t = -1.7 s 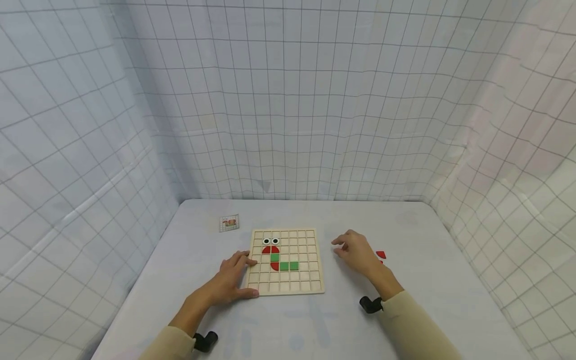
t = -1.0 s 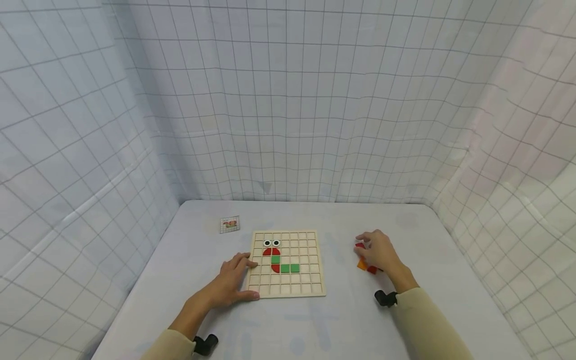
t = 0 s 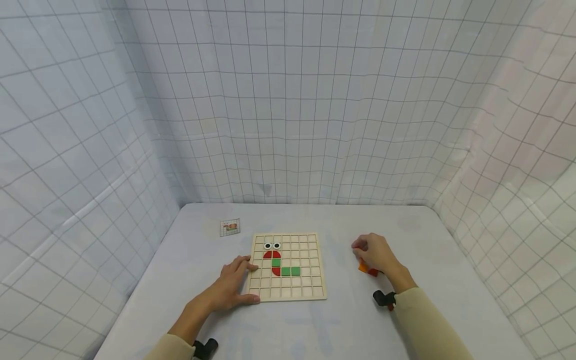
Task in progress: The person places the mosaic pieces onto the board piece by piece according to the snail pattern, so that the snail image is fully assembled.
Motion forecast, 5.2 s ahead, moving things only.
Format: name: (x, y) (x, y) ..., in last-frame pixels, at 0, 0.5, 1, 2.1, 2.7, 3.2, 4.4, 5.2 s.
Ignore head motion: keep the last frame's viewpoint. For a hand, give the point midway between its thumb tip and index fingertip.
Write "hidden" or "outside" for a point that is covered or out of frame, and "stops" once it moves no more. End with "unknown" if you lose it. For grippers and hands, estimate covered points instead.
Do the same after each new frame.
red quarter-circle mosaic piece: (359, 248) (353, 246) (347, 244) (315, 257) (306, 267) stops
right hand: (344, 250) (339, 244) (333, 246) (305, 256) (296, 265) (295, 269) (294, 274) (316, 264)

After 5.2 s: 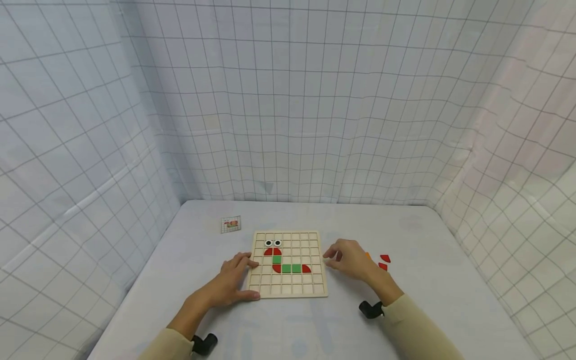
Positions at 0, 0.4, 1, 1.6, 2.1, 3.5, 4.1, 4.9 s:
red quarter-circle mosaic piece: (385, 258) (385, 258) (385, 258) (386, 258) (386, 260) (359, 245) (327, 245) (292, 249)
right hand: (317, 262) (339, 262) (368, 263) (376, 260) (377, 263) (351, 247) (319, 245) (284, 247)

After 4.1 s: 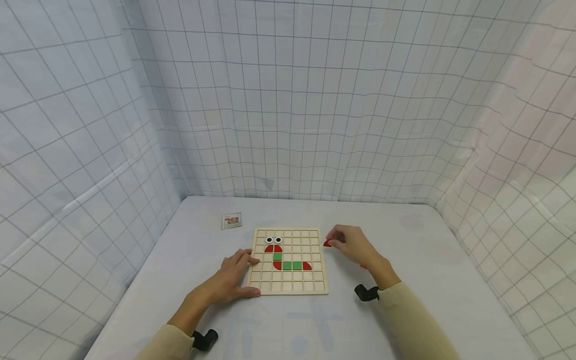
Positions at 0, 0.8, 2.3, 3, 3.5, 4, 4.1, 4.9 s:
red quarter-circle mosaic piece: (328, 243) (293, 246) (288, 249) stops
right hand: (319, 242) (284, 244) (279, 248) (283, 251) (293, 251) (312, 253) (317, 254) (357, 266)

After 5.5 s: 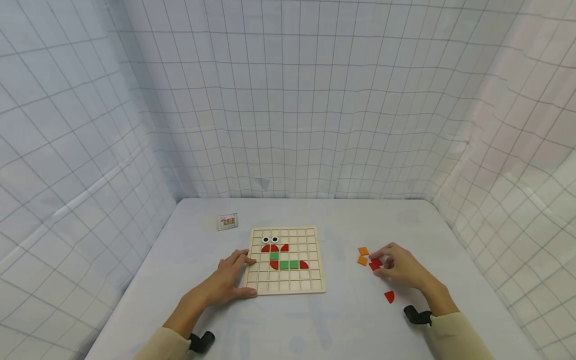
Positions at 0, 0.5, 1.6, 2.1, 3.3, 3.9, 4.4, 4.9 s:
red quarter-circle mosaic piece: (377, 262) (376, 262) (376, 260) (369, 256) (317, 256) (295, 258) (287, 258) (286, 257)
right hand: (363, 267) (366, 266) (365, 265) (358, 260) (309, 259) (286, 259) (279, 260) (276, 260)

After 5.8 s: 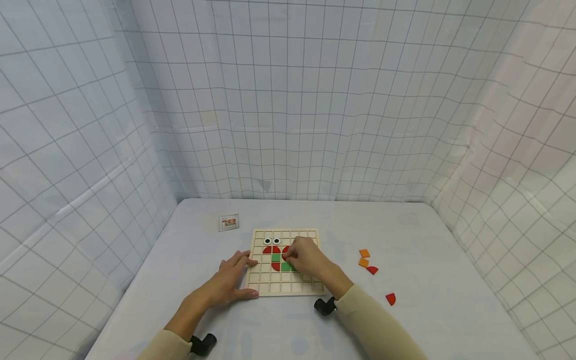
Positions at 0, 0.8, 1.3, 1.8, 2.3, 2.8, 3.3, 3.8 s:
orange square mosaic piece: (364, 253) (364, 253) (364, 253) (364, 253) (361, 252) (358, 251) (355, 250) (336, 248)
right hand: (277, 258) (277, 258) (287, 255) (312, 250) (346, 246) (346, 248) (343, 251) (324, 249)

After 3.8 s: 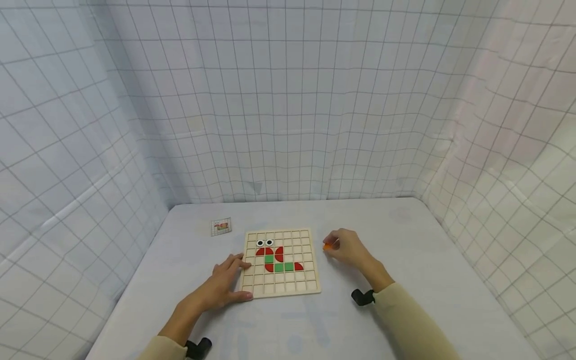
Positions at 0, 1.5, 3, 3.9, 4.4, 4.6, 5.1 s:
orange square mosaic piece: (328, 246) (292, 249) stops
orange square mosaic piece: (355, 259) (355, 259) (355, 259) (355, 259) (355, 258) (353, 258) (336, 255)
right hand: (317, 248) (282, 249) (307, 251) (342, 261) (344, 261) (341, 260) (326, 256)

